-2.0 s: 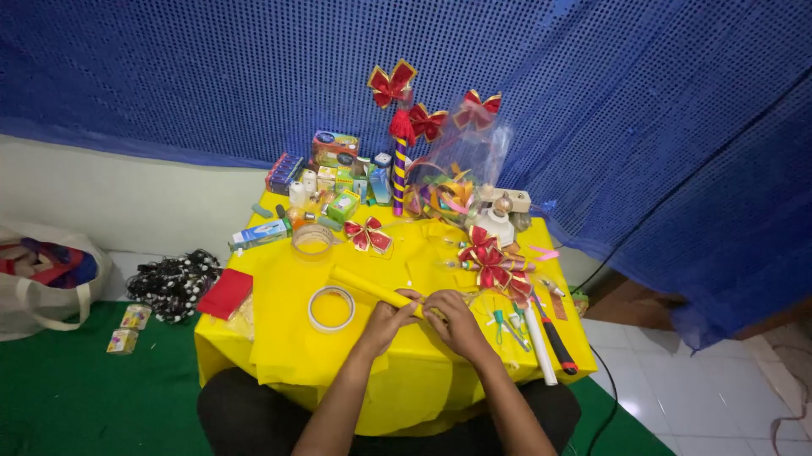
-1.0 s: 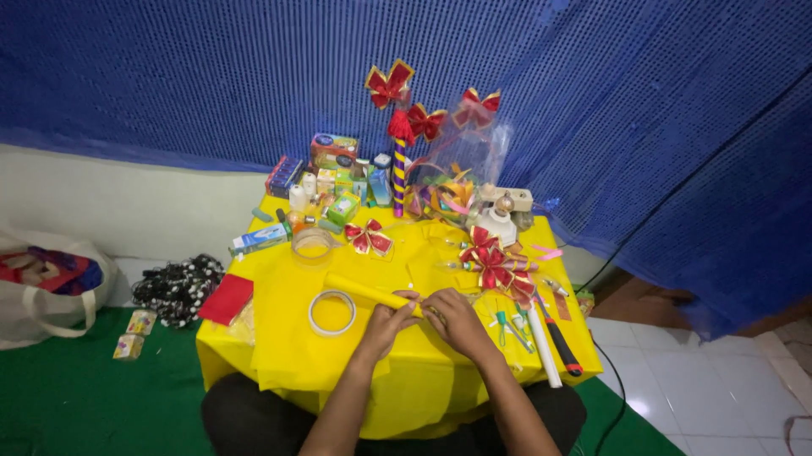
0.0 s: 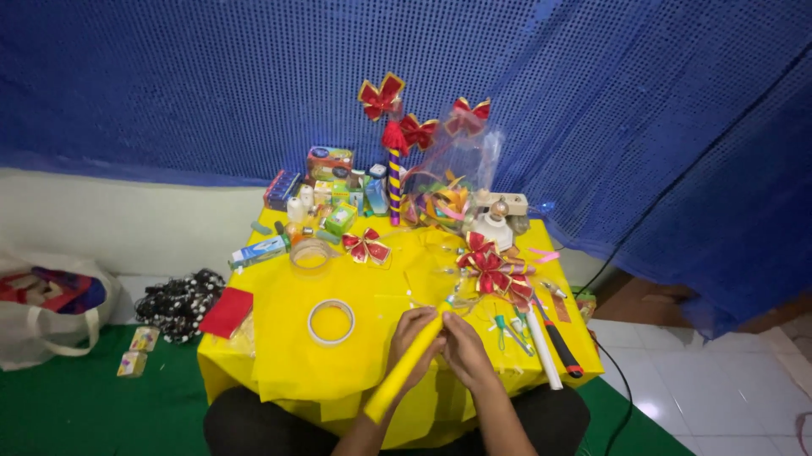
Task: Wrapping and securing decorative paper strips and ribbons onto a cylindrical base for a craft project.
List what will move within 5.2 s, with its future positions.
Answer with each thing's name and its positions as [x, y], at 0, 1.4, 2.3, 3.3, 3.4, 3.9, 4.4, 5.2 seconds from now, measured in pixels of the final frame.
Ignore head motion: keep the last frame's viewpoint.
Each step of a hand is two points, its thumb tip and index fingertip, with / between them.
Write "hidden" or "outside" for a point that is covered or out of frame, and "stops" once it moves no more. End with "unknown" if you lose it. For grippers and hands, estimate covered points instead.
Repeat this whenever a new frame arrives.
yellow-wrapped tube with candle bulb: [410, 356] [420, 339] stops
left hand: [443, 342]/[438, 317] [428, 322]/[439, 317] [424, 320]/[437, 315] stops
right hand: [448, 318]/[436, 320] [449, 301]/[444, 306] [450, 298]/[449, 291] [444, 301]/[443, 291] [447, 297]/[444, 290] [445, 299]/[442, 297] stops

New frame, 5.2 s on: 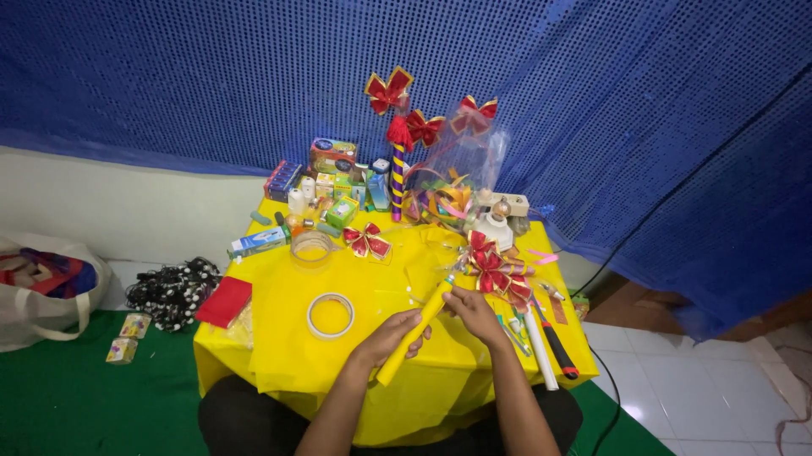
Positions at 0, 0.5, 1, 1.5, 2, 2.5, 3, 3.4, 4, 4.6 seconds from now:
yellow-wrapped tube with candle bulb: [415, 332] [415, 329] [414, 323] [414, 322] [416, 323] [410, 313] [405, 312] [404, 312] [406, 312] [436, 345]
left hand: [418, 315]/[433, 312] [419, 313]/[432, 310] [418, 312]/[426, 301] [417, 312]/[426, 303] [418, 310]/[428, 303] [407, 303]/[415, 296] [402, 298]/[413, 291] [402, 298]/[412, 290] [402, 299]/[414, 290] [428, 346]/[445, 330]
right hand: [445, 295]/[439, 299] [459, 286]/[450, 283] [441, 291]/[441, 287] [441, 290]/[444, 292] [446, 289]/[448, 290] [460, 301]/[453, 303] [455, 309]/[452, 303] [462, 302]/[457, 316] [467, 321]/[470, 293] [478, 300]/[474, 275]

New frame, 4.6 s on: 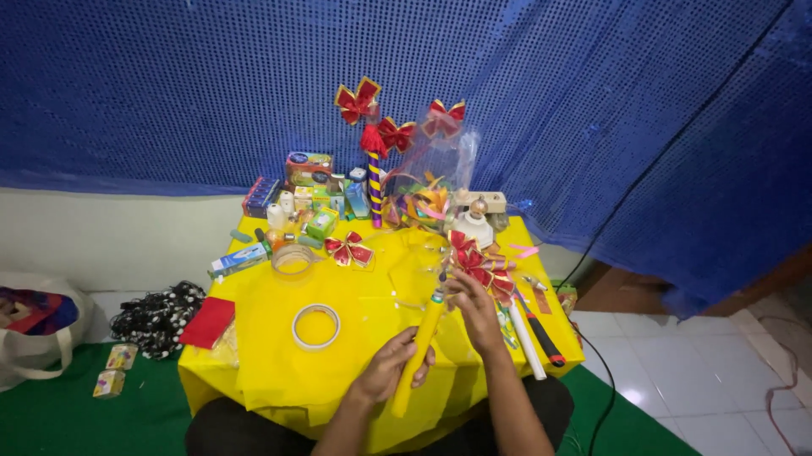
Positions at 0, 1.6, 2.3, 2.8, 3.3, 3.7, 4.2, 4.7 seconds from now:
yellow-wrapped tube with candle bulb: [421, 346] [409, 334] [423, 300] [429, 313] [433, 315] [429, 311] [424, 313] [426, 319]
left hand: [413, 347]/[429, 330] [407, 340]/[409, 319] [412, 366]/[416, 357] unknown
right hand: [458, 297]/[453, 273] [402, 333]/[398, 308] [427, 307]/[420, 277] [417, 316]/[410, 290] [416, 315]/[415, 294] [408, 314]/[412, 298] [461, 301]/[465, 287] [482, 318]/[484, 309]

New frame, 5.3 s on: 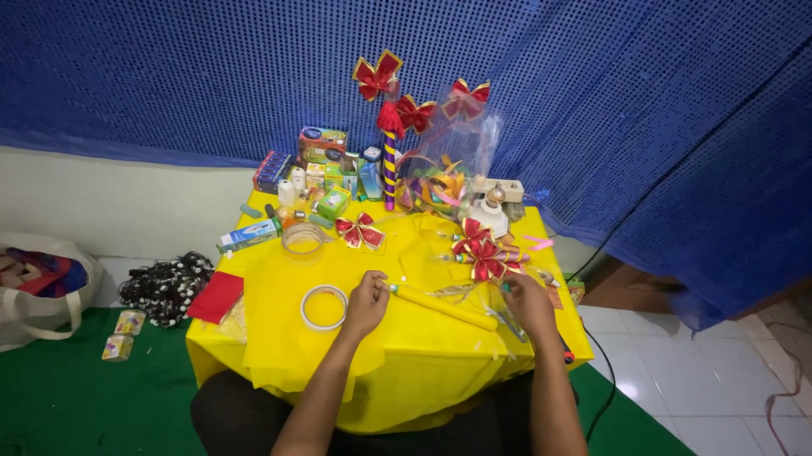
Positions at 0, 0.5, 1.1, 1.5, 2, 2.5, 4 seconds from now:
yellow-wrapped tube with candle bulb: [438, 305] [438, 303] [418, 284] [403, 301] stops
right hand: [505, 294]/[505, 279] [432, 313]/[429, 292] [420, 291]/[422, 276] [397, 295]/[404, 282] [422, 285]/[420, 275] [518, 296]/[512, 292] [495, 286]/[491, 286]

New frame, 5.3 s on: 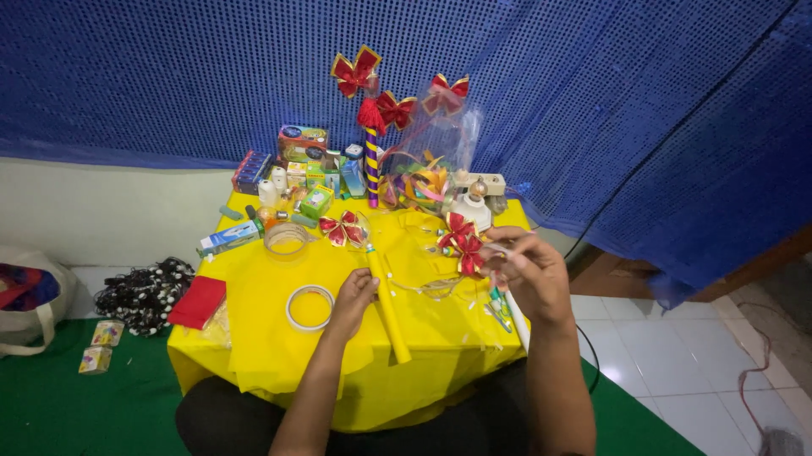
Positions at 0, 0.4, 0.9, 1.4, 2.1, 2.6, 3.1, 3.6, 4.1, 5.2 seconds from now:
yellow-wrapped tube with candle bulb: [386, 301] [386, 303] [386, 304] [384, 304] [385, 306] [386, 306] [400, 247] [407, 183] stops
thin pale gold ribbon: [440, 286] [438, 286] [433, 286] [430, 283] [428, 280] [433, 278] [435, 274] [435, 240] [423, 191] [418, 177]
left hand: [377, 279]/[377, 273] [377, 279]/[377, 272] [377, 279]/[378, 272] [375, 279]/[374, 271] [377, 281]/[377, 273] [376, 279]/[377, 272] [397, 232]/[393, 221] [401, 165]/[404, 151] [401, 169]/[403, 153] [412, 175]/[412, 152]
right hand: [521, 256]/[517, 259] [480, 252]/[481, 256] [422, 243]/[422, 240] [467, 197]/[468, 201] [472, 191]/[472, 192] [477, 199]/[474, 198] [455, 209]/[451, 200] [455, 199]/[456, 192] [445, 183]/[443, 168] [441, 189]/[443, 181]

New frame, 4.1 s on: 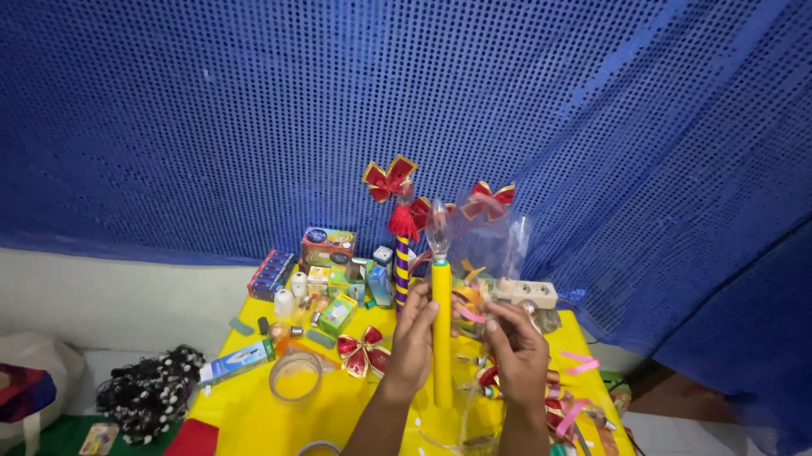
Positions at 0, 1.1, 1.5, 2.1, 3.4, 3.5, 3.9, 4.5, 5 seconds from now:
yellow-wrapped tube with candle bulb: [441, 323] [436, 327] [425, 324] [419, 309] [408, 384] [408, 384] [406, 384] [472, 400] [460, 392]
thin pale gold ribbon: [467, 412] [459, 391] [451, 378] [436, 396] outside stops
pink ribbon strip: [582, 364] [582, 364] [582, 364] [582, 364] [582, 364] [582, 364] [568, 360] [528, 381] [516, 391]
left hand: [434, 304]/[438, 281] [448, 320]/[449, 286] [436, 315]/[439, 284] [432, 315]/[433, 282] [420, 381]/[428, 339] [421, 381]/[429, 340] [419, 381]/[427, 340] [505, 396]/[496, 361] [484, 376]/[475, 357]
right hand: [489, 326]/[486, 306] [484, 328]/[486, 319] [500, 333]/[502, 323] [457, 439]/[452, 421] [560, 379]/[552, 384] [557, 379]/[550, 385] [539, 394]/[528, 386] [523, 407]/[508, 387] [585, 402]/[579, 371]

